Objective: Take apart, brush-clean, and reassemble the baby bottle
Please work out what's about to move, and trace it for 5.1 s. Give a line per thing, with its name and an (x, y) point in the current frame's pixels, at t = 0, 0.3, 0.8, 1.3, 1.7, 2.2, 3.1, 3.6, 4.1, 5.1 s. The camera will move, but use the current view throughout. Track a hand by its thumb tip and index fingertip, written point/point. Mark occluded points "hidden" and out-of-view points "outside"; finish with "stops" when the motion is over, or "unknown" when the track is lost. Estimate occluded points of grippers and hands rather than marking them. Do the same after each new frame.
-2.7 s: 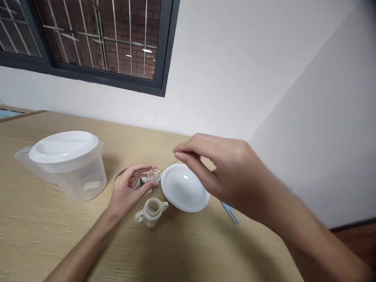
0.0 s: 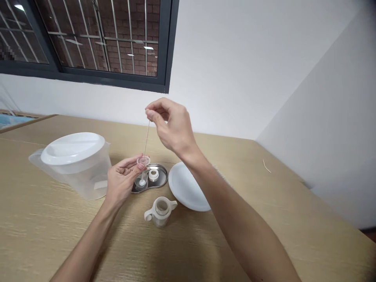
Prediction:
thin wire straw brush: (146, 141) (156, 127) (154, 136) (142, 148) (139, 166) (142, 160) (143, 164) (140, 173) stops
left hand: (145, 164)/(142, 155) (145, 165)/(143, 155) (145, 165)/(144, 155) (142, 162)/(140, 154) (138, 159)/(136, 152) (142, 160)/(140, 153) (143, 160)/(141, 155) (140, 159)/(139, 153) (136, 157)/(136, 152) (136, 157)/(136, 152)
right hand: (152, 108)/(148, 111) (165, 77)/(164, 86) (163, 99)/(160, 103) (141, 123)/(140, 126) (135, 145)/(134, 148) (139, 140)/(137, 142) (144, 140)/(144, 141) (139, 147)/(138, 148) (136, 152)/(133, 153) (135, 151)/(133, 152)

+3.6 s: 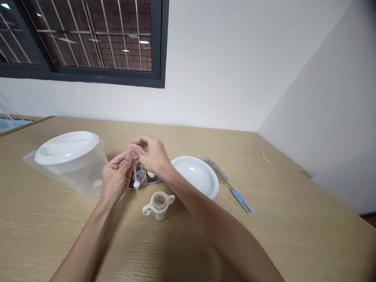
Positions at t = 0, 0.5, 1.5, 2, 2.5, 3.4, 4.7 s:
thin wire straw brush: (135, 169) (133, 170) (133, 171) (133, 171) (134, 170) (140, 153) (136, 161)
left hand: (134, 155)/(134, 150) (130, 154)/(130, 149) (129, 153)/(130, 149) (129, 153)/(131, 148) (130, 153)/(131, 148) (141, 159)/(142, 153) (135, 157)/(135, 152)
right hand: (133, 143)/(132, 145) (130, 148)/(127, 150) (129, 148)/(127, 149) (129, 147)/(127, 148) (129, 146)/(127, 146) (138, 129)/(136, 132) (132, 136)/(131, 135)

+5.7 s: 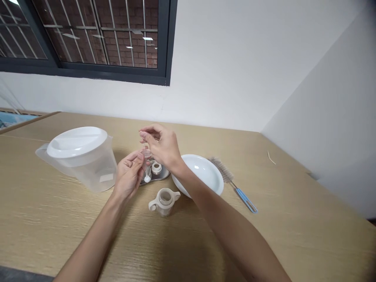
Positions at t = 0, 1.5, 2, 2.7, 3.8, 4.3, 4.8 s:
thin wire straw brush: (146, 154) (157, 128) (148, 145) (145, 165) (161, 119) (152, 128) (140, 148)
right hand: (142, 132)/(140, 133) (163, 84)/(164, 91) (146, 118)/(145, 119) (140, 139)/(138, 140) (167, 63)/(170, 69) (159, 85)/(159, 89) (136, 124)/(136, 125)

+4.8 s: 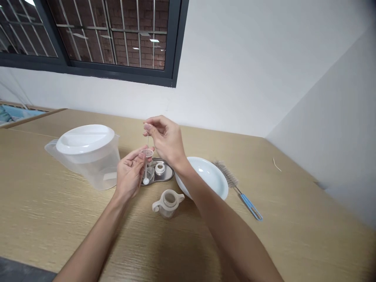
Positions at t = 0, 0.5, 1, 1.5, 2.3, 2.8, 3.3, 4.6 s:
clear bottle nipple with weighted straw: (147, 158) (148, 156) (152, 158) (155, 160) (149, 158) (149, 158) (150, 158) (157, 161)
thin wire straw brush: (147, 148) (147, 155) (155, 139) (170, 124) (152, 147) (149, 163) (150, 157) (160, 130)
left hand: (145, 152)/(147, 146) (147, 152)/(149, 147) (151, 156)/(151, 148) (155, 159)/(155, 150) (148, 154)/(149, 147) (148, 152)/(148, 146) (149, 152)/(151, 147) (155, 157)/(157, 151)
right hand: (145, 124)/(145, 125) (145, 133)/(143, 134) (154, 109)/(154, 111) (192, 64)/(182, 74) (153, 126)/(154, 127) (146, 139)/(145, 140) (147, 132)/(146, 133) (160, 87)/(160, 90)

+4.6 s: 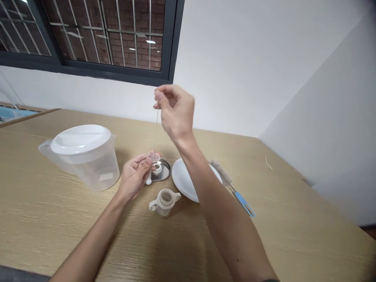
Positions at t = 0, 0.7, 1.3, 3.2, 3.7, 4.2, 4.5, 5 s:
clear bottle nipple with weighted straw: (153, 161) (153, 161) (152, 161) (139, 151) (139, 157) (143, 161) (148, 164) (147, 163)
thin wire straw brush: (156, 130) (161, 131) (158, 131) (277, 155) (292, 176) (293, 182) (291, 182) (258, 182)
left hand: (152, 156)/(154, 151) (152, 158)/(154, 151) (151, 157)/(152, 150) (145, 150)/(139, 144) (146, 154)/(140, 150) (154, 160)/(144, 152) (161, 164)/(157, 161) (152, 159)/(150, 167)
right hand: (156, 88)/(156, 91) (170, 87)/(170, 91) (163, 95)/(162, 96) (324, 132)/(326, 127) (338, 168)/(339, 169) (330, 177)/(331, 178) (327, 176)/(329, 179) (275, 173)/(276, 175)

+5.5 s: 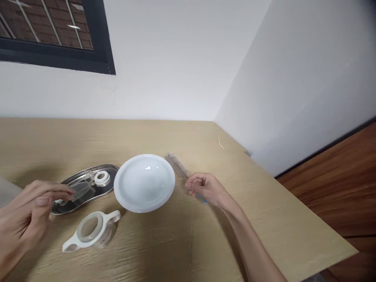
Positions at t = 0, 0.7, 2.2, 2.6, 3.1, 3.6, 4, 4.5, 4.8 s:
thin wire straw brush: (192, 226) (178, 230) (150, 185) stops
large bottle brush with blue handle: (186, 177) (186, 177) (186, 177) (193, 171) (185, 164) (156, 180) (166, 185) (162, 184) (161, 184)
clear baby bottle with white handles: (96, 231) (96, 231) (96, 231) (97, 228) (103, 242) (110, 264) (110, 274) (108, 277) (110, 266)
right hand: (185, 184)/(188, 188) (177, 190)/(174, 191) (190, 184)/(199, 187) (195, 179)/(200, 183) (182, 194)/(184, 185) (133, 244)/(152, 211) (134, 249)/(158, 237) (132, 249)/(160, 235) (130, 245)/(158, 234)

